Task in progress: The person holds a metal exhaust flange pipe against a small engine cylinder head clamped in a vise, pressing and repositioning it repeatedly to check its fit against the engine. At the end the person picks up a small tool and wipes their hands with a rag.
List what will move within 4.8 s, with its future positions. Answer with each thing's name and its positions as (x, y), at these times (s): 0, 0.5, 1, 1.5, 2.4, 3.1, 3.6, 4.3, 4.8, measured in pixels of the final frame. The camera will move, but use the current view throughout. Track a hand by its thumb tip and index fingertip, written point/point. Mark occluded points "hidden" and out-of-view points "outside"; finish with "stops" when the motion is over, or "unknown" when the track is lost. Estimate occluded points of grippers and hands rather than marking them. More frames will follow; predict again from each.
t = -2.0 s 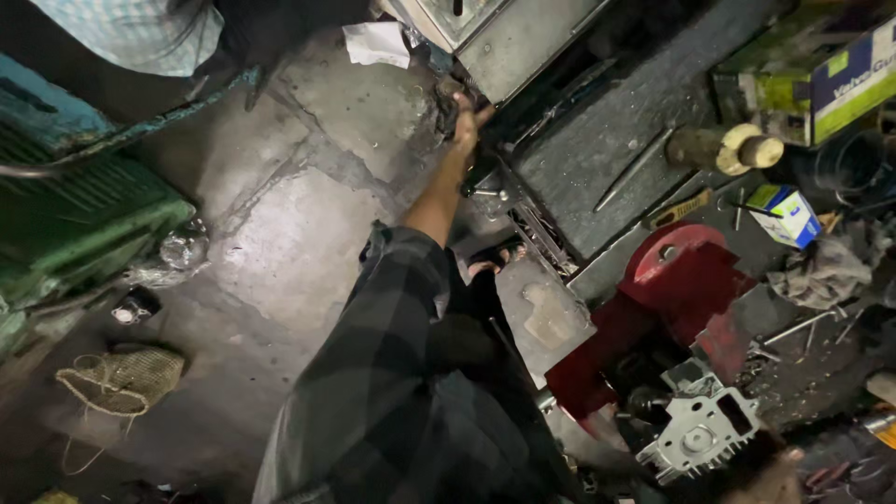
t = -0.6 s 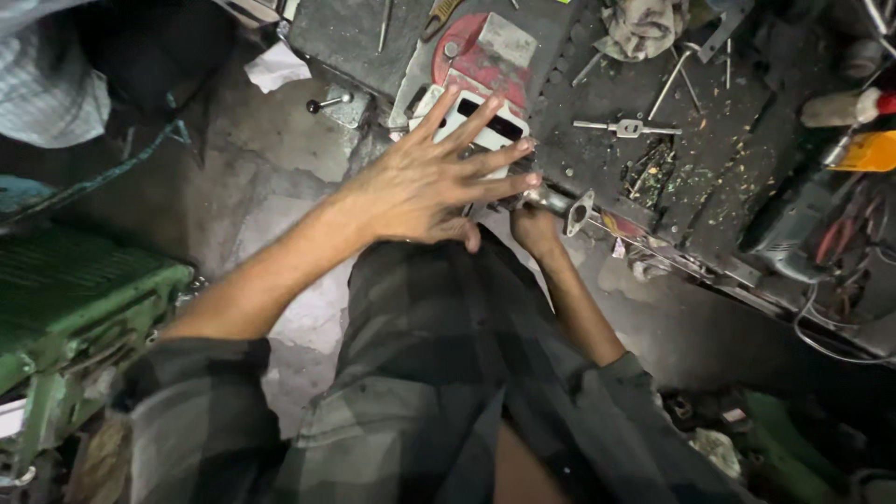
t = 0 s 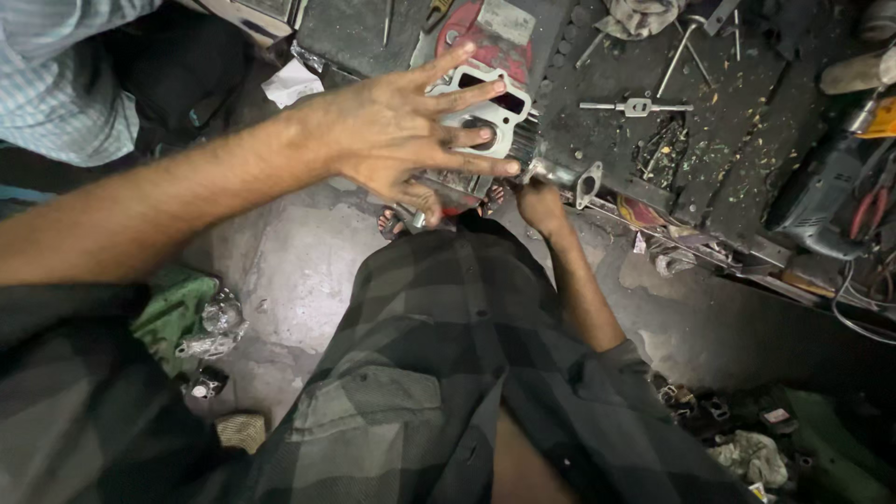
small round steel engine valve: hidden (495, 145) (478, 120) (461, 114) (460, 121) (456, 117) (455, 113) (446, 117) (449, 119)
left hand: (432, 231)/(517, 177) (485, 278)/(511, 246) (519, 161)/(526, 151) (509, 151)/(524, 136) (497, 147)/(514, 128) (504, 125)/(531, 100) (490, 135)/(523, 121) (515, 119)/(538, 98) (510, 127)/(530, 103)
right hand: (518, 183)/(515, 171) (537, 168)/(539, 147) (504, 156)/(502, 150) (493, 153)/(488, 156) (496, 143)/(492, 122) (500, 153)/(505, 128) (514, 111)/(536, 79) (501, 157)/(500, 143) (501, 150)/(528, 109)

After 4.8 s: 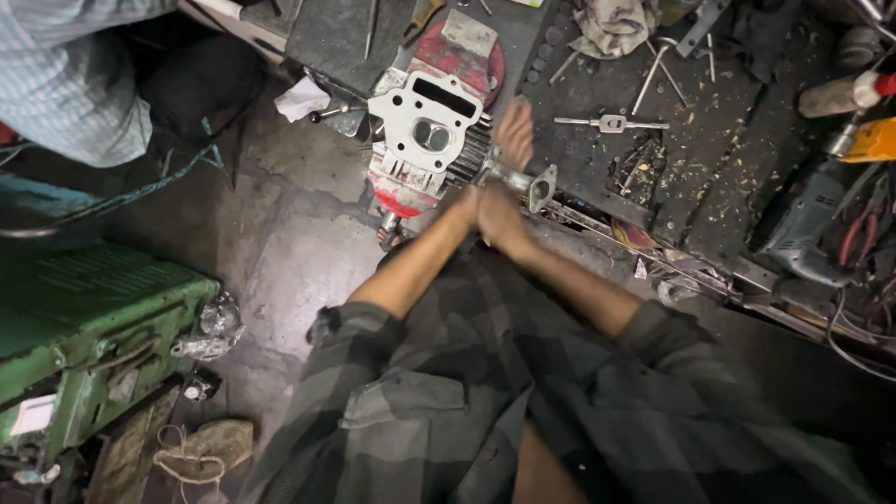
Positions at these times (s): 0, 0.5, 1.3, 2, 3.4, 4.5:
small round steel engine valve: (437, 139) (440, 141) (440, 143) (446, 143) (400, 119) (422, 108)
left hand: (492, 146)/(514, 125) (486, 163)/(508, 141) (489, 152)/(514, 131) (497, 154)/(522, 132) (488, 139)/(506, 107) (473, 140)/(501, 126)
right hand: (483, 167)/(508, 129) (503, 152)/(525, 130) (494, 160)/(517, 129) (490, 181)/(497, 160) (465, 153)/(480, 109) (494, 119)/(536, 87)

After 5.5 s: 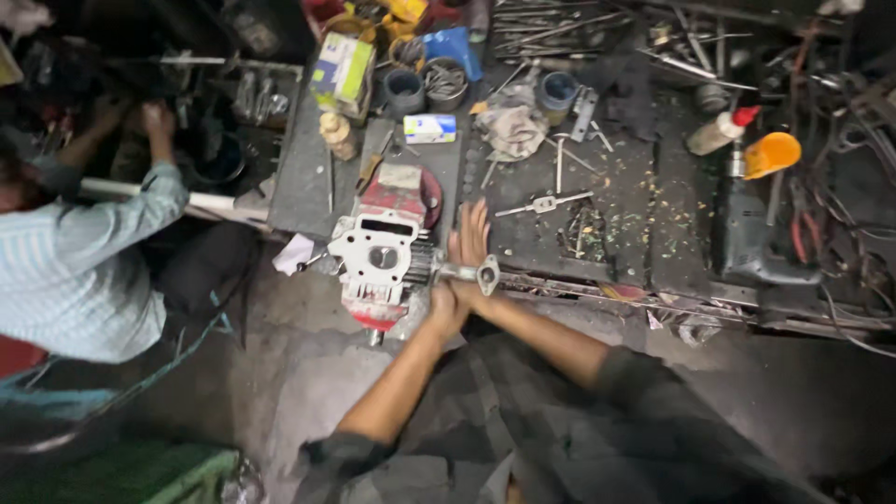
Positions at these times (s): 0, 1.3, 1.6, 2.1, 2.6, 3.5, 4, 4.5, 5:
small round steel engine valve: (388, 258) (404, 262) (406, 260) (398, 262) (395, 262) (404, 254) (407, 256) (399, 263) (394, 267)
right hand: (451, 249)/(460, 223) (441, 262)/(454, 221) (459, 227)/(475, 195) (443, 255)/(463, 211) (440, 275)/(442, 255) (446, 269)/(455, 234) (448, 276)/(450, 263) (447, 261)/(455, 225) (445, 263)/(450, 238)

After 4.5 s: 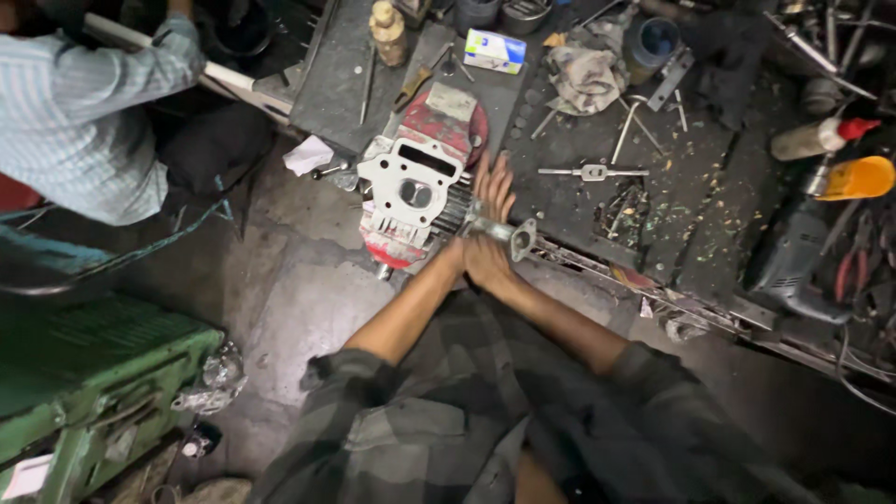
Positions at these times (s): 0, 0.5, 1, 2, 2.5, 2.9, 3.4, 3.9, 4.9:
left hand: (485, 201)/(493, 179) (471, 208)/(488, 192) (469, 210)/(490, 191) (467, 212)/(488, 198) (473, 210)/(494, 194) (478, 232)/(489, 224) (476, 200)/(489, 178) (468, 197)/(485, 177) (466, 207)/(484, 191)

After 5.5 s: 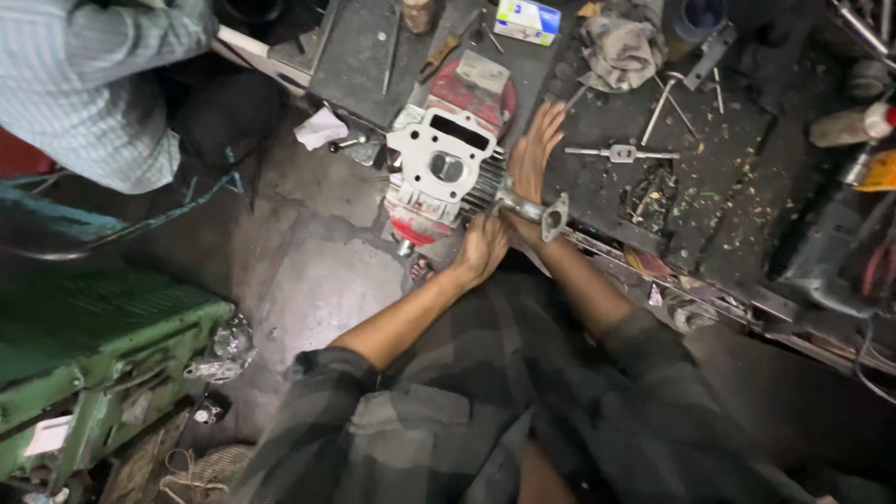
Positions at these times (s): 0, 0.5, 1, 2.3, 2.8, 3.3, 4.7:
small round steel engine valve: (452, 171) (457, 168) (457, 169) (449, 173) (435, 174) (423, 167) (429, 165)
left hand: (491, 202)/(511, 191) (497, 201)/(518, 194) (500, 199)/(519, 190) (511, 180)/(522, 155) (497, 174)/(521, 156) (485, 169)/(510, 150) (488, 162)/(508, 139)
right hand: (501, 178)/(526, 149) (494, 187)/(516, 152) (486, 213)/(488, 199) (490, 185)/(520, 149) (479, 197)/(502, 164) (465, 203)/(477, 173) (473, 194)/(485, 160)

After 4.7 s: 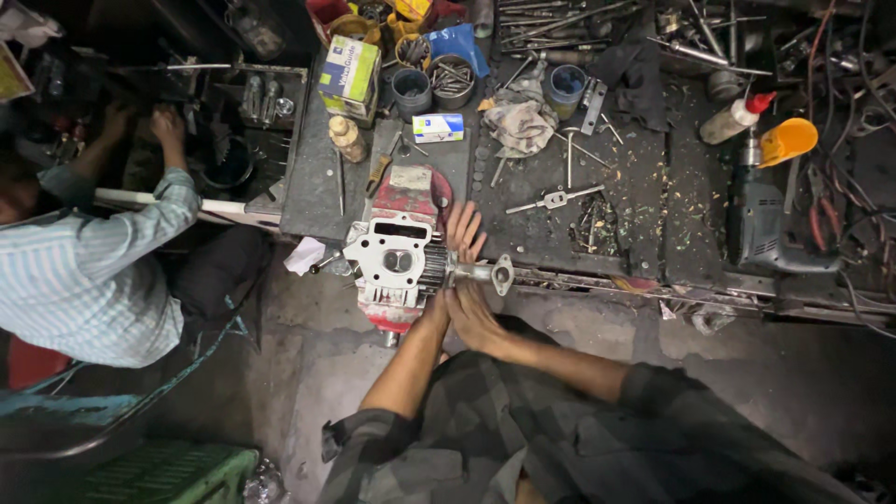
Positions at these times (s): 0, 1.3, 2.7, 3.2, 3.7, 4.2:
right hand: (450, 275)/(451, 242) (449, 257)/(457, 221) (453, 265)/(454, 240) (450, 261)/(457, 223) (452, 267)/(457, 229) (448, 290)/(461, 240)

